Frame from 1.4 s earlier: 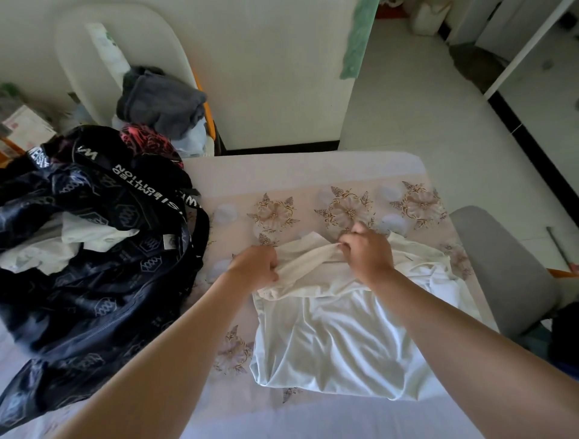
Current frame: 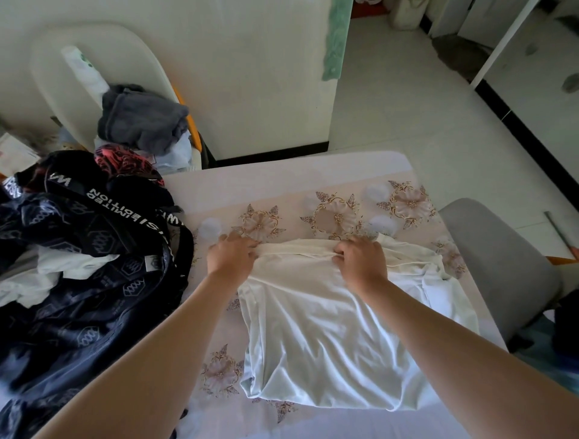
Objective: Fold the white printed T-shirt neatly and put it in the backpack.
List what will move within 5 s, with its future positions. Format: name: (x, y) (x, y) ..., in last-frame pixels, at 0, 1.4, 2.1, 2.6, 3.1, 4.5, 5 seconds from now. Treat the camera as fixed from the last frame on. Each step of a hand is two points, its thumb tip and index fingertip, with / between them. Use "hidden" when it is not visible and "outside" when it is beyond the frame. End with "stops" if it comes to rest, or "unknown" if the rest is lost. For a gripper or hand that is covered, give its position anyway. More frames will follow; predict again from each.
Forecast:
white T-shirt: (344, 326) (349, 324) (349, 352) (352, 344) (363, 345) (364, 339) (378, 346)
left hand: (252, 248)/(255, 242) (239, 362)/(246, 375) (260, 407)/(277, 402) (381, 378)/(386, 359) (403, 287)/(413, 271) (408, 305)/(408, 306) (411, 284)/(410, 278)
right hand: (336, 256)/(336, 252) (354, 388)/(351, 387) (372, 401)/(362, 389) (503, 360)/(494, 356) (457, 295)/(444, 288) (447, 302)/(416, 286) (458, 273)/(481, 270)

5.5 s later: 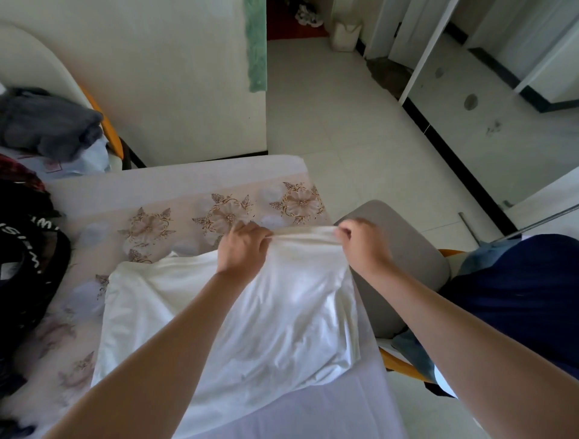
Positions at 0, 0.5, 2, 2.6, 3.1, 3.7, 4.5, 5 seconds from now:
white T-shirt: (244, 326) (239, 331) (234, 344) (210, 335) (217, 328) (201, 339) (214, 330) (195, 342)
left hand: (265, 242)/(267, 239) (234, 297)/(228, 272) (147, 317)/(149, 300) (76, 263)/(88, 260) (94, 360)/(81, 368) (156, 407)/(155, 371) (311, 299)/(341, 290) (260, 293)/(285, 287)
right hand: (338, 230)/(342, 236) (307, 305)/(303, 274) (255, 312)/(252, 304) (232, 243)/(237, 245) (168, 370)/(173, 335) (248, 370)/(250, 334) (339, 355)/(352, 329) (312, 365)/(311, 348)

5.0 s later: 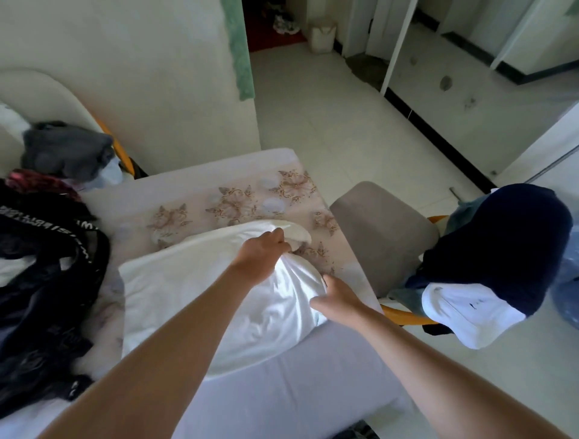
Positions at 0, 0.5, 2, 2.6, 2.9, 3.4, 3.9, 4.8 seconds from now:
white T-shirt: (222, 294) (199, 307) (193, 300) (185, 309) (183, 310) (202, 301) (221, 295) (231, 299)
left hand: (268, 253)/(287, 247) (179, 290)/(190, 281) (227, 359)/(213, 309) (152, 372)/(116, 372) (141, 371)/(141, 365) (222, 325)/(224, 310) (190, 305)/(194, 269) (213, 267)/(217, 246)
right hand: (316, 301)/(314, 291) (230, 311)/(222, 300) (244, 337)/(241, 305) (200, 364)/(194, 339) (203, 371)/(195, 346) (240, 289)/(234, 278) (220, 309)/(220, 280) (225, 263)/(218, 243)

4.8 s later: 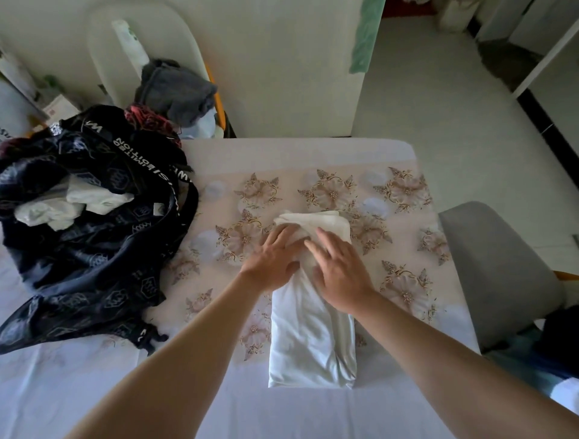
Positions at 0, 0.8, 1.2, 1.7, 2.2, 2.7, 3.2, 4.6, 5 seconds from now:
white T-shirt: (310, 303) (305, 295) (301, 308) (306, 320) (312, 302) (314, 301) (329, 274) (278, 298) (211, 318)
left hand: (297, 260)/(305, 238) (290, 354)/(292, 324) (283, 404)/(291, 335) (280, 325)/(277, 316) (306, 357)/(306, 300) (292, 330)/(294, 310) (309, 261)/(313, 246) (285, 297)/(274, 273) (212, 332)/(214, 294)
right hand: (315, 263)/(312, 237) (304, 355)/(308, 312) (329, 361)/(306, 320) (337, 335)/(336, 319) (339, 313)/(343, 287) (338, 329)/(344, 321) (346, 244)/(352, 237) (283, 311)/(289, 253) (234, 322)/(251, 302)

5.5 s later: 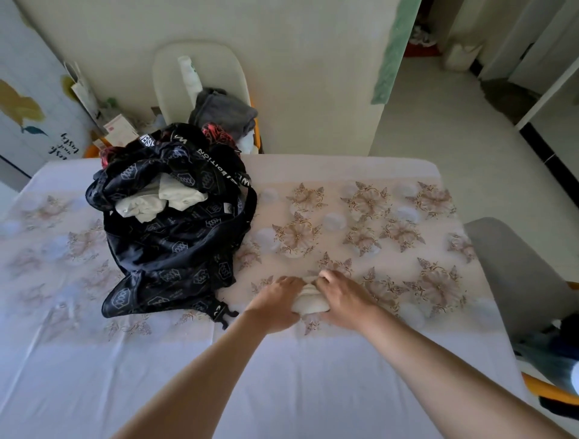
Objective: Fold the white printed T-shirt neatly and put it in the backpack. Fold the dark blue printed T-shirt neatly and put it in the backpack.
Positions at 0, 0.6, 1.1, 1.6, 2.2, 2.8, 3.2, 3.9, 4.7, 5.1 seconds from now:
white T-shirt: (309, 300) (201, 235) (158, 233) (159, 229) (145, 234) (156, 229) (143, 230) stops
dark blue printed T-shirt: (566, 348) (566, 348) (566, 348) (566, 348) (566, 348) (566, 348) (566, 348) (566, 348) outside outside
left hand: (298, 309)/(305, 283) (184, 236)/(177, 207) (135, 225)/(127, 210) (117, 248)/(121, 251) (115, 244)/(126, 228) (132, 236)/(145, 217) (216, 212)/(227, 203) outside outside outside
right hand: (308, 316)/(319, 288) (203, 233)/(194, 209) (172, 232)/(149, 209) (159, 245)/(146, 206) (146, 256)/(133, 209) (154, 244)/(148, 217) (239, 217)/(244, 206) outside outside outside

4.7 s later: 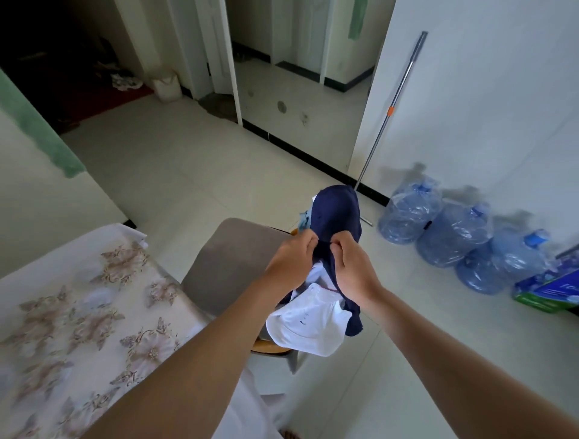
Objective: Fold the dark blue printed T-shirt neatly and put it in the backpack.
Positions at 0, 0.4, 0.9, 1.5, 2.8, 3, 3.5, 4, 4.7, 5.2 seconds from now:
dark blue printed T-shirt: (333, 231) (317, 232) (147, 301) outside outside outside outside outside outside outside
left hand: (312, 239)/(311, 250) (295, 243)/(292, 224) (40, 287)/(72, 261) outside outside outside outside outside outside outside
right hand: (338, 244)/(334, 249) (349, 239)/(338, 231) (166, 261)/(144, 251) (1, 397)/outside (39, 366)/(25, 370) (9, 353)/outside outside (2, 427)/outside (34, 433)/(44, 419) (44, 379)/(45, 377)

